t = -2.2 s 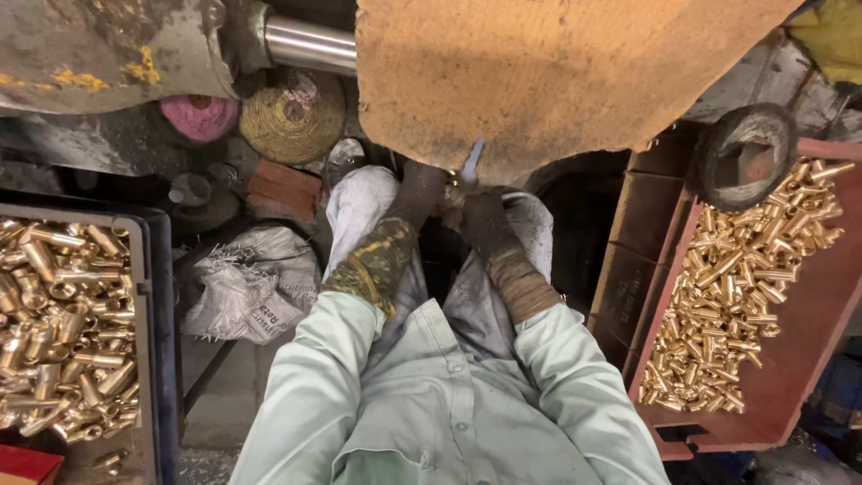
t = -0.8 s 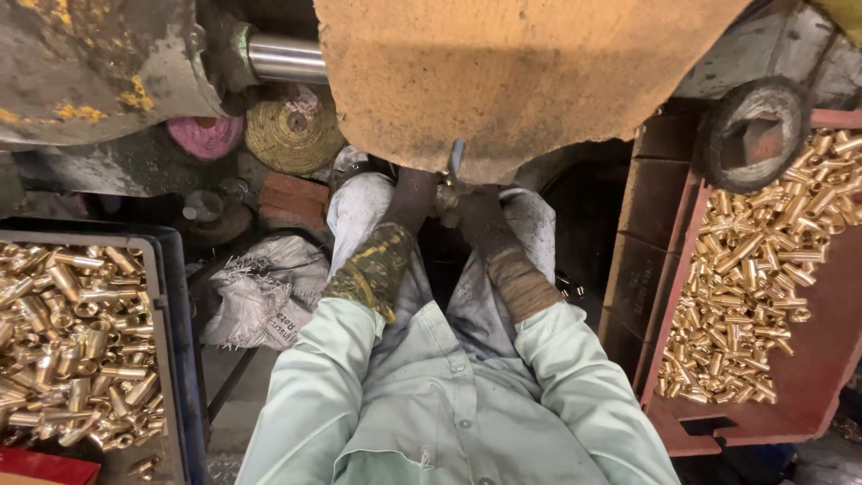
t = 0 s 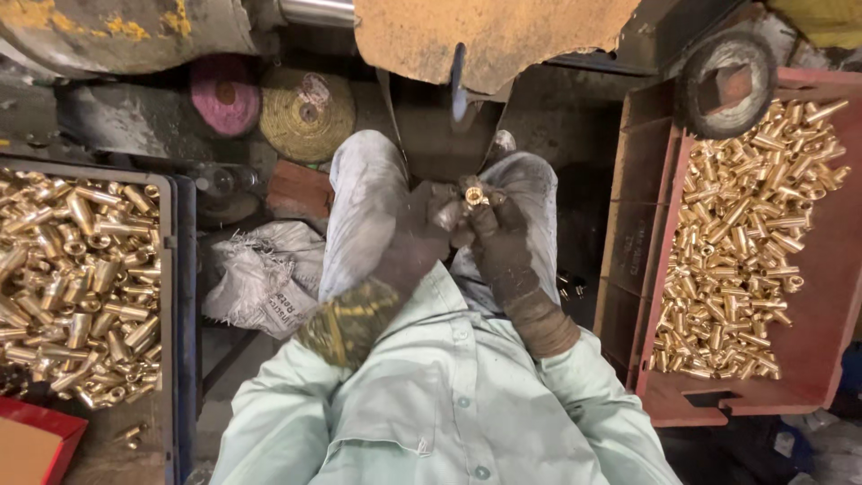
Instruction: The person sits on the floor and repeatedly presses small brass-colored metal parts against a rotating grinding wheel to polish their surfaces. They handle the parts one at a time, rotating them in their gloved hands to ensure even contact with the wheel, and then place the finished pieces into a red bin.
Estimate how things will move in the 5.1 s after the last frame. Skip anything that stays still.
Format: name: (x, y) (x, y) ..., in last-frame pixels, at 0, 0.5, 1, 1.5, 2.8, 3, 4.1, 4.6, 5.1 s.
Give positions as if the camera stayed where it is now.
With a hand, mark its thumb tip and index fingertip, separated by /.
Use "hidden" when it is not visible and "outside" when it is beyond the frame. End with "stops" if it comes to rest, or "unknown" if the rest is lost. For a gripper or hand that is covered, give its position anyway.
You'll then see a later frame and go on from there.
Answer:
small brass fitting: (475, 197) (461, 139) (452, 150) (448, 147) (459, 162) (445, 144) (321, 166) hidden hidden
left hand: (451, 206)/(453, 199) (441, 128)/(440, 127) (439, 132)/(438, 137) (441, 143)/(444, 140) (437, 147)/(440, 148) (431, 139)/(425, 129) (291, 173)/(291, 174) (1, 258)/outside (105, 158)/(68, 148)
right hand: (470, 203)/(464, 186) (460, 153)/(473, 116) (450, 153)/(463, 157) (446, 159)/(456, 166) (454, 169)/(456, 142) (445, 165)/(438, 161) (471, 189)/(464, 181) (528, 160)/(521, 144) (702, 102)/(732, 75)

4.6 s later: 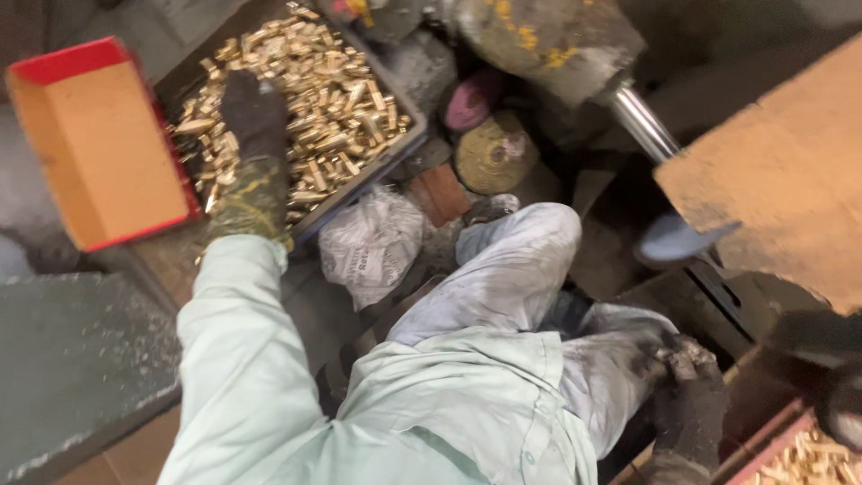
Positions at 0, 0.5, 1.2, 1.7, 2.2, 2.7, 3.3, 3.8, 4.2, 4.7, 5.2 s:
small brass fitting: hidden hidden hidden hidden hidden hidden hidden hidden (679, 443) (649, 381) (619, 331)
gray-brown abrasive stone piece: hidden hidden (753, 393) (626, 292) (732, 351) outside stops
left hand: (266, 78)/(259, 77) (392, 81)/(381, 57) (608, 298)/(613, 293) (610, 273)/(604, 280) (610, 313)/(617, 303) (592, 306)/(594, 304) (588, 302)/(588, 301) (596, 309)/(596, 305) (661, 411)/(682, 408) (627, 351)/(625, 382) (611, 305)/(617, 310)
right hand: (679, 360)/(680, 341) outside (747, 392)/(745, 391) (618, 289)/(630, 281) (740, 358)/(742, 351) outside outside outside (724, 460)/(769, 446) (613, 384)/(646, 352) (609, 341)/(632, 316)

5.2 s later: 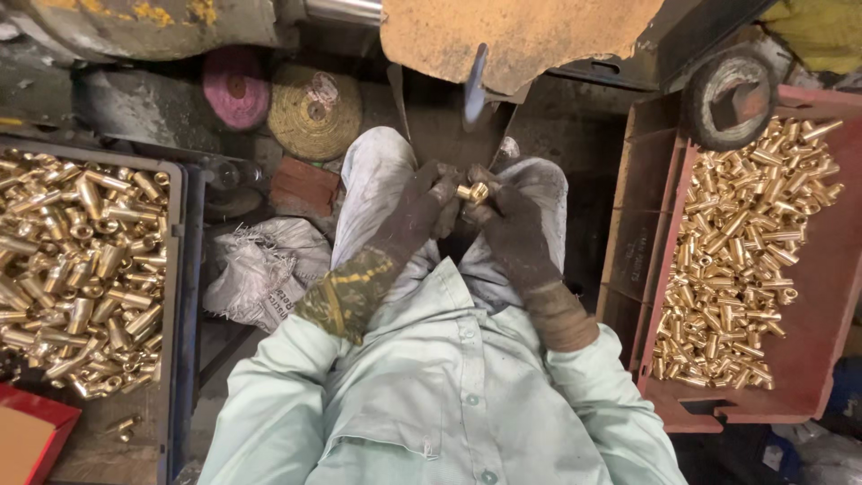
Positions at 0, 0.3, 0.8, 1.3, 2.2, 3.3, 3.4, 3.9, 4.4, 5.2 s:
small brass fitting: (473, 193) (479, 144) (461, 167) (461, 162) (475, 159) (463, 173) (465, 169) (474, 148) (471, 154) (467, 214)
left hand: (448, 179)/(460, 177) (461, 138)/(463, 144) (450, 139)/(454, 139) (449, 133)/(455, 138) (458, 133)/(462, 142) (457, 146)/(461, 146) (458, 158)/(458, 127) (465, 135)/(471, 142) (456, 136)/(461, 141) (453, 213)/(457, 214)
right hand: (470, 207)/(472, 173) (477, 153)/(483, 133) (472, 165)/(466, 162) (464, 160)/(473, 159) (484, 142)/(477, 137) (479, 169)/(481, 167) (481, 186)/(485, 182) (479, 171)/(482, 158) (475, 156)/(477, 155) (581, 160)/(589, 155)

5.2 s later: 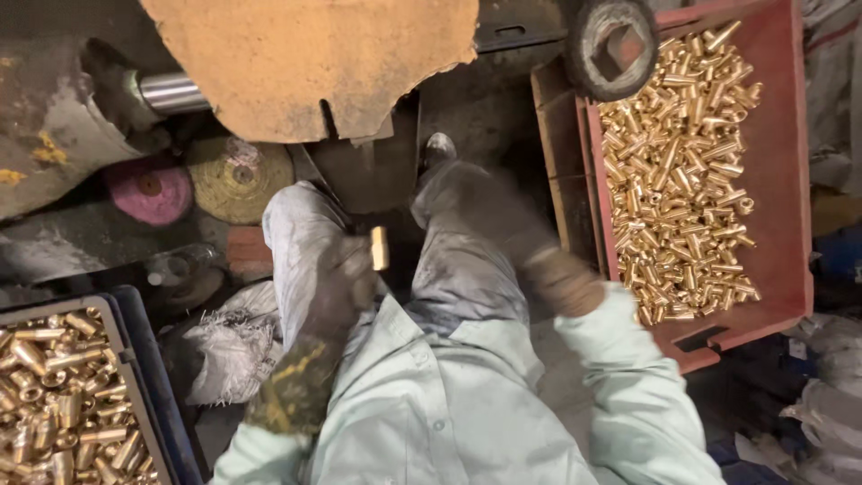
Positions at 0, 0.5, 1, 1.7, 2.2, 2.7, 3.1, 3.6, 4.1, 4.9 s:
small brass fitting: (379, 248) (377, 251) (357, 207) (373, 241) (395, 252) (364, 205) (361, 171) (379, 184) (370, 171) (367, 162)
gray-brown abrasive stone piece: (618, 51) (531, 113) (381, 176) (596, 37) (604, 48) stops
left hand: (362, 254)/(370, 251) (354, 258)/(370, 248) (340, 216)/(343, 208) (353, 251)/(360, 231) (391, 260)/(376, 247) (336, 173)/(344, 175) (337, 145)/(345, 141) (379, 179)/(370, 157) (344, 153)/(352, 153) (376, 157)/(359, 140)
right hand: (462, 163)/(472, 153) (527, 118)/(551, 76) (372, 185)/(372, 151) (579, 55)/outside (409, 233)/(396, 224) (384, 208)/(377, 197) (378, 167)/(377, 165) (394, 200)/(400, 200) (379, 159)/(378, 157) (394, 191)/(392, 189)

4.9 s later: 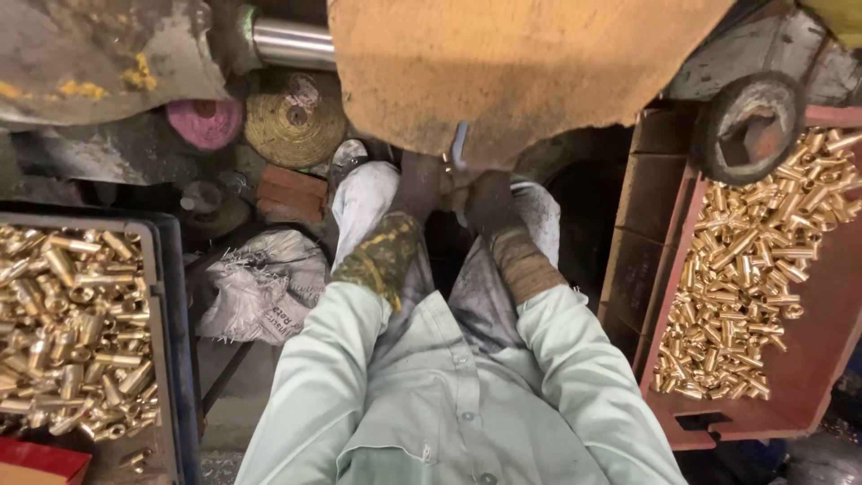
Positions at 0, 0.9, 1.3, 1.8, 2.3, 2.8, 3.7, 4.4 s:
small brass fitting: (446, 163) (461, 182) (451, 180) (455, 173) (470, 196) (471, 286) (448, 177) (454, 187)
left hand: (458, 162)/(444, 138) (441, 155)/(465, 160) (448, 159)/(473, 179) (438, 156)/(459, 164) (441, 162)/(474, 167) (456, 281)/(463, 267) (446, 184)/(447, 179) (442, 166)/(451, 172)
right hand: (463, 200)/(462, 197) (473, 191)/(480, 166) (475, 191)/(471, 195) (479, 190)/(476, 193) (484, 201)/(473, 189) (459, 319)/(466, 253) (444, 202)/(446, 191) (439, 201)/(447, 183)

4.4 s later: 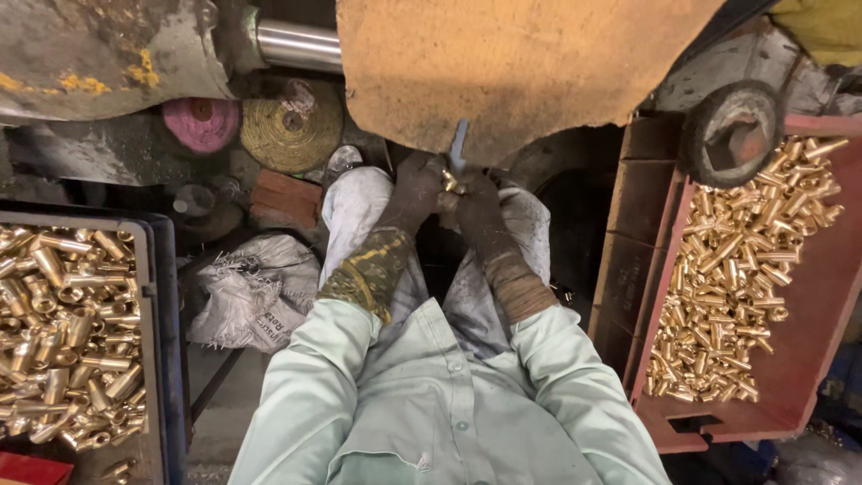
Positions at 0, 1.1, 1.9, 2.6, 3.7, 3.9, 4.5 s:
small brass fitting: (451, 181) (457, 245) (454, 178) (442, 169) (441, 168) (440, 162) (448, 182)
left hand: (439, 159)/(448, 166) (446, 198)/(448, 202) (435, 159)/(437, 160) (434, 159)/(441, 159) (437, 161)/(442, 163) (442, 162)/(441, 158) (437, 183)/(428, 175)
right hand: (437, 194)/(444, 176) (472, 232)/(462, 234) (455, 186)/(468, 146) (447, 179)/(452, 188) (451, 192)/(461, 191) (446, 183)/(452, 175) (444, 201)/(439, 197)

